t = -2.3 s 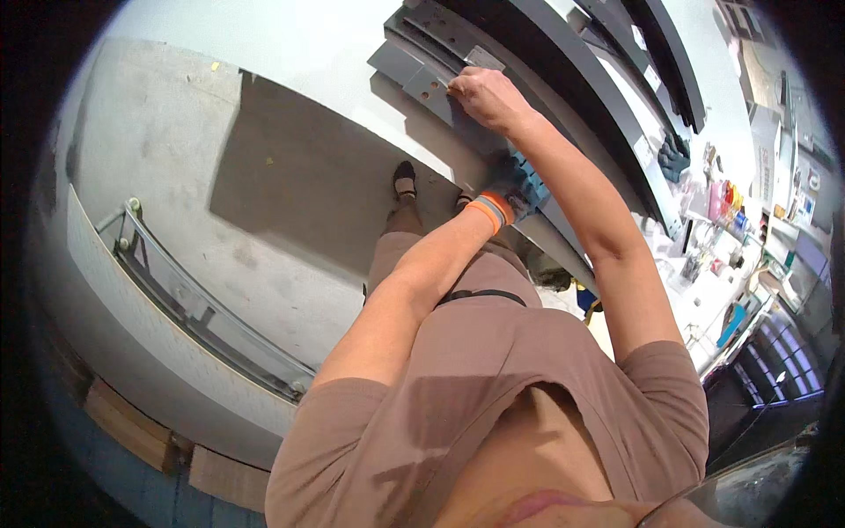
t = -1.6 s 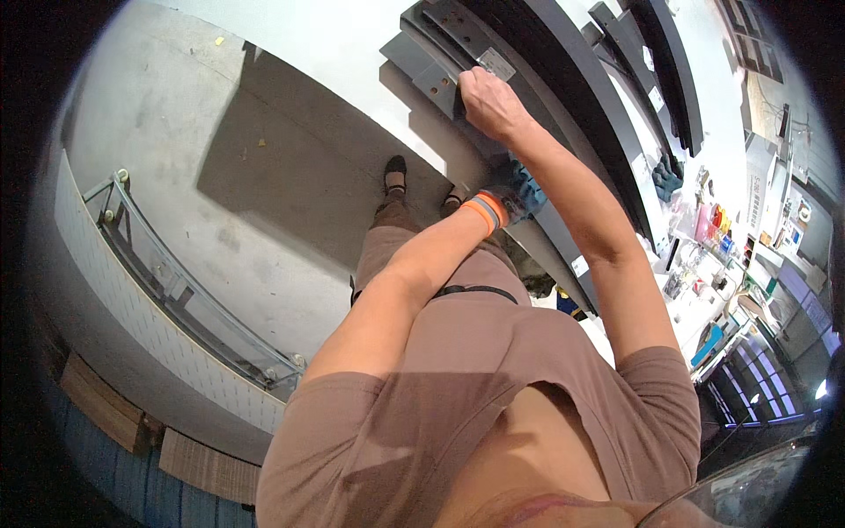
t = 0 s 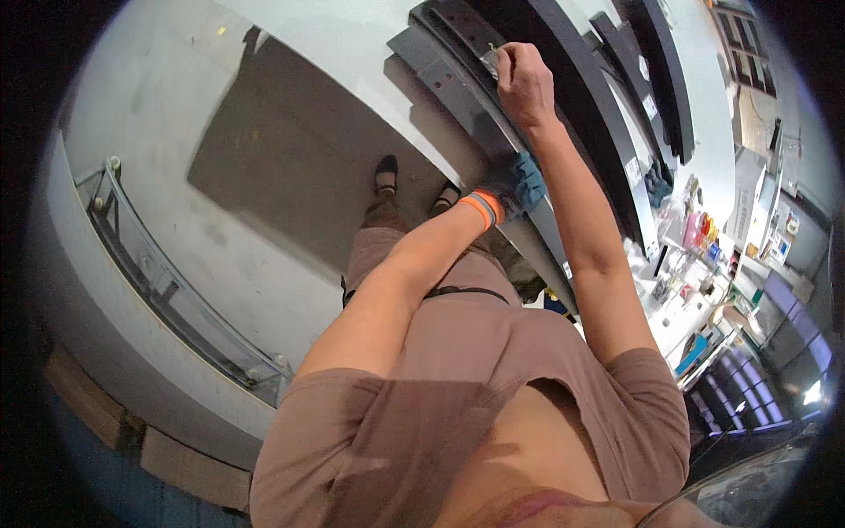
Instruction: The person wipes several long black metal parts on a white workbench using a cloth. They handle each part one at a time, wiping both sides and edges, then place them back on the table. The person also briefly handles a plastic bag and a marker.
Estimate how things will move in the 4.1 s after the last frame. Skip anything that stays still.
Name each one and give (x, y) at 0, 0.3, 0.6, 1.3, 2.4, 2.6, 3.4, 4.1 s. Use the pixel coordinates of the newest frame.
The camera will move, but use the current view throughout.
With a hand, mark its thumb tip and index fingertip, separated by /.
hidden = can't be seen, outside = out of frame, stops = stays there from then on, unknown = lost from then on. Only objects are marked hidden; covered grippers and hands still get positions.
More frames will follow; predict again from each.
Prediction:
long black metal bar with white labels: (531, 198) (516, 184) (514, 186) (498, 176) (510, 184) (513, 187) (526, 197) (526, 203)
long black metal bar with faded label: (561, 156) (561, 156) (561, 156) (561, 156) (547, 136) (556, 142) (550, 166) (544, 141)
small yellowish tape scrap: (492, 50) (579, 217) (564, 240) (538, 277) hidden hidden hidden hidden
left hand: (534, 188)/(530, 188) (516, 198)/(529, 181) (503, 198)/(523, 173) (486, 182)/(507, 160) (515, 119)/(508, 86) (526, 138)/(532, 105) (513, 135)/(544, 113) (513, 99)/(520, 71)
right hand: (500, 53)/(504, 50) (578, 224)/(575, 225) (539, 296)/(533, 296) (538, 277)/(535, 273) (543, 253)/(565, 237) (546, 255)/(565, 239) (595, 219)/(598, 218) (532, 231)/(554, 218)

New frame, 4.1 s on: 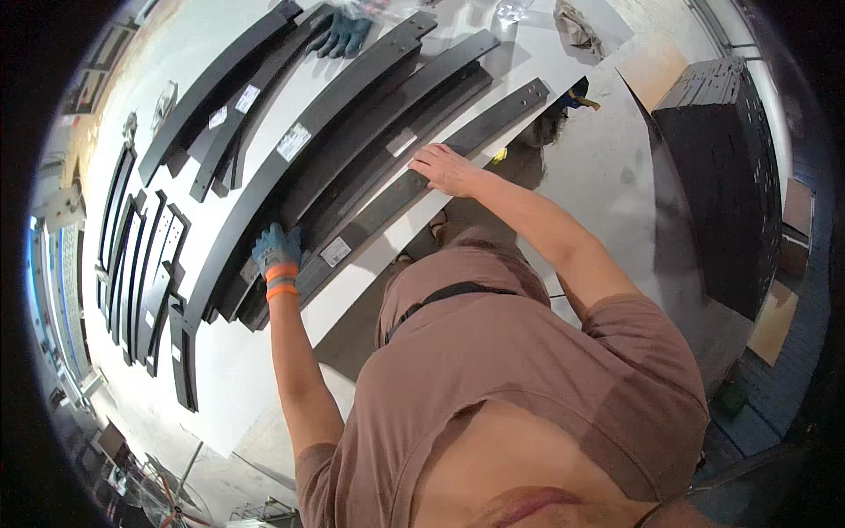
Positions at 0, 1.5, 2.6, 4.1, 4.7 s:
long black metal bar with white labels: (393, 201) (437, 163) stops
long black metal bar with faded label: (337, 178) (393, 97) stops
clear plastic glove: hidden (377, 6) outside (356, 27) (380, 8)
left hand: (297, 228)/(274, 224) (386, 102)/(367, 95) outside (396, 26)/(391, 26) (424, 40)/(420, 41)
right hand: (430, 184)/(411, 166) (408, 12)/(414, 0) outside (396, 46)/(381, 42) outside/(381, 0)

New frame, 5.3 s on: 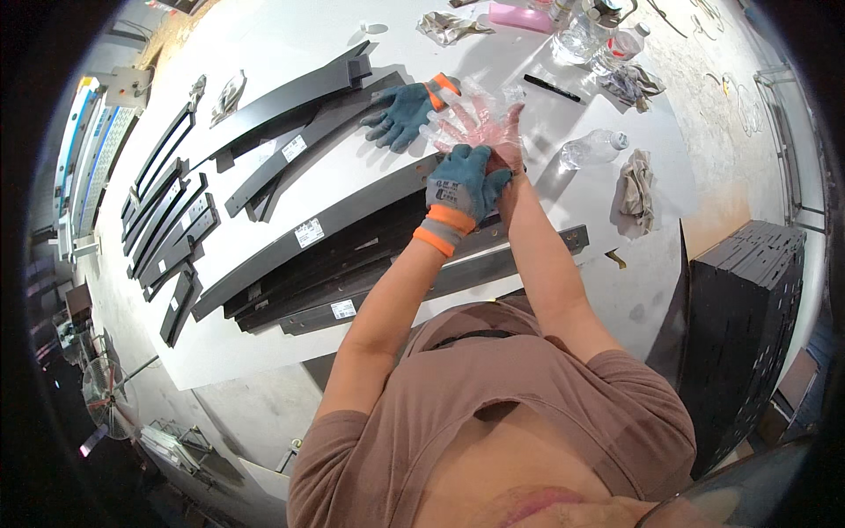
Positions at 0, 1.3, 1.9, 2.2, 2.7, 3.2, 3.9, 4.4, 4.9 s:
long black metal bar with white labels: (433, 282) (433, 282) (433, 282) (433, 282) (433, 282) (433, 282) (433, 282) (433, 282) (461, 267)
beige wiping cloth: (636, 189) (636, 189) (636, 189) (636, 189) (636, 189) (636, 189) (636, 189) (635, 169) (631, 164)
clear plastic glove: (478, 121) (515, 115) hidden hidden hidden hidden hidden hidden hidden
blue work glove with orange cuff: (407, 112) (407, 112) (383, 121) (428, 92) (505, 138) (531, 228) hidden hidden hidden
left hand: (500, 172)/(490, 159) (517, 149)/(506, 150) (440, 93)/(428, 99) (458, 84)/(447, 93) (522, 154)/(527, 146) (544, 293)/(552, 287) (607, 326)/(619, 316) (581, 268)/(571, 247) (486, 271)/(476, 246)
right hand: (526, 103)/(471, 93) (555, 92)/(492, 85) (543, 113)/(509, 106) (523, 104)/(506, 102) (497, 140)/(490, 141) (538, 201)/(522, 184) (622, 222)/(616, 201) (621, 190)/(630, 177) (619, 185)/(624, 170)

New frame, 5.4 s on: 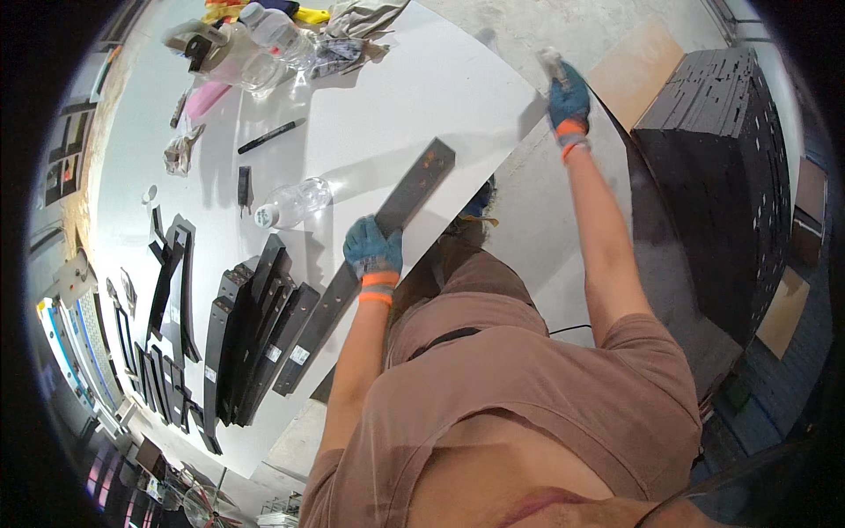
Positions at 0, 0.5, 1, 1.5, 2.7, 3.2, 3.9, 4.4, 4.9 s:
long black metal bar with white labels: (357, 264) (350, 267) (350, 267) (350, 267) (350, 267) (350, 267) (373, 259) stops
beige wiping cloth: (552, 66) (523, 123) (475, 180) (484, 176) (448, 212) (477, 198) (413, 169) (397, 202) (412, 191)
left hand: (396, 233)/(371, 217) (436, 175)/(425, 163) (453, 170)/(458, 167) (455, 199)/(416, 160) (414, 193)/(456, 184) (433, 184)/(463, 185) (382, 269)/(357, 255) stops
right hand: (553, 74)/(546, 59) (550, 127)/(534, 110) (521, 158)/(492, 149) (492, 183)/(489, 177) (450, 227)/(433, 215) (490, 178)/(477, 169) (419, 175)/(411, 161) (413, 194)/(401, 184) (429, 173)/(420, 156)

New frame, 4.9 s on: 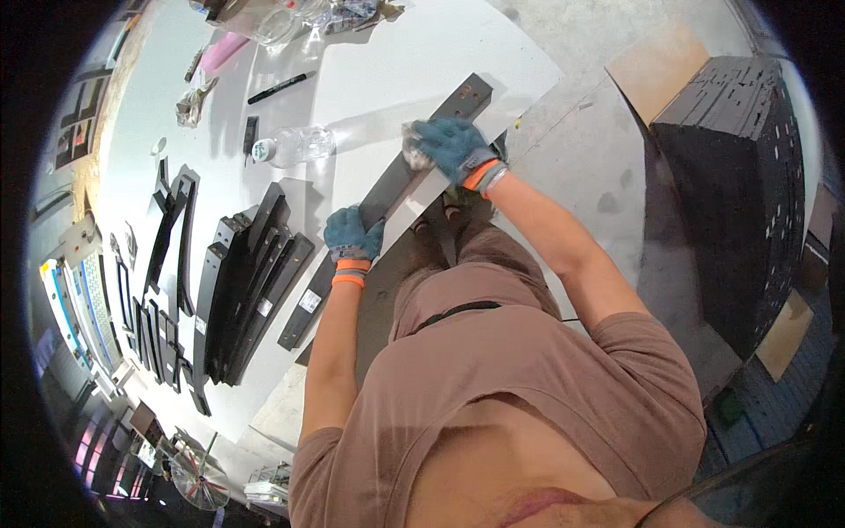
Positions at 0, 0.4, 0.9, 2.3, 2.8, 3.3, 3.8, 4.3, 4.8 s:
long black metal bar with white labels: (374, 207) (362, 224) (372, 222) (410, 217) (423, 200) (426, 186) (402, 161) (405, 134) (497, 107)
beige wiping cloth: (417, 145) (515, 69) (398, 158) (412, 161) (576, 15) (610, 45) (609, 40) (590, 40) (505, 46)
left hand: (381, 220)/(358, 205) (357, 264)/(322, 250) (360, 264)/(337, 252) (382, 250)/(396, 248) (390, 249)/(401, 251) (387, 259)/(394, 262) (381, 238)/(382, 236) (398, 192)/(400, 194) (465, 162)/(408, 109)
right hand: (436, 130)/(428, 112) (508, 74)/(512, 57) (402, 161)/(399, 152) (435, 172)/(424, 151) (573, 16)/(575, 18) (595, 45)/(598, 46) (597, 47)/(595, 42) (581, 44)/(581, 47) (457, 87)/(454, 59)

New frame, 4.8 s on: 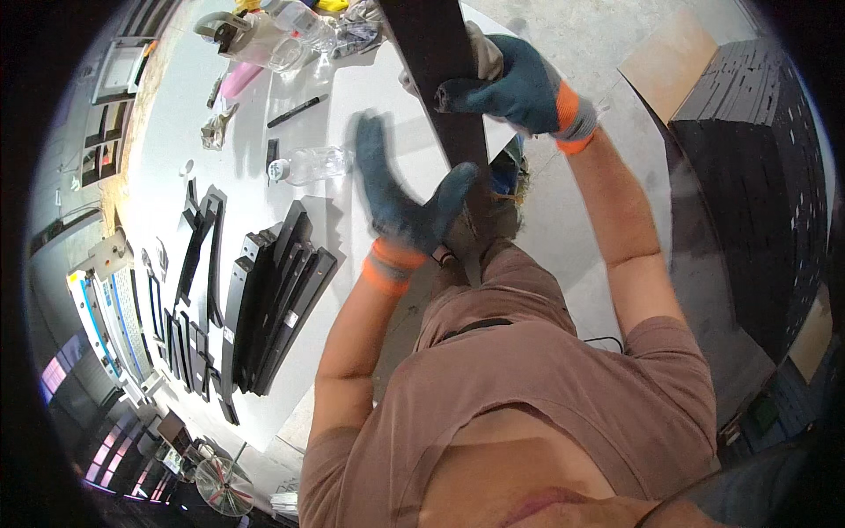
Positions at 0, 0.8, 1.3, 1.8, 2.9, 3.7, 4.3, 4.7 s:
long black metal bar with white labels: (456, 112) (402, 217) (422, 211) (424, 205) (415, 228) (388, 206) (398, 221) (403, 283)
beige wiping cloth: (481, 55) (376, 232) (549, 25) (553, 24) (441, 121) (591, 17) (551, 34) (449, 147)
left hand: (458, 172)/(394, 126) (397, 254)/(375, 243) (407, 265)/(385, 246) (401, 270)/(377, 245) (403, 277)/(406, 278) (384, 255)/(389, 256) (379, 233)/(402, 244) (405, 298)/(405, 301)
right hand: (439, 101)/(437, 75) (386, 229)/(370, 214) (538, 24)/(545, 20) (528, 25)/(535, 19) (452, 120)/(436, 107) (570, 24)/(577, 22) (534, 45)/(544, 44) (458, 158)/(450, 145)

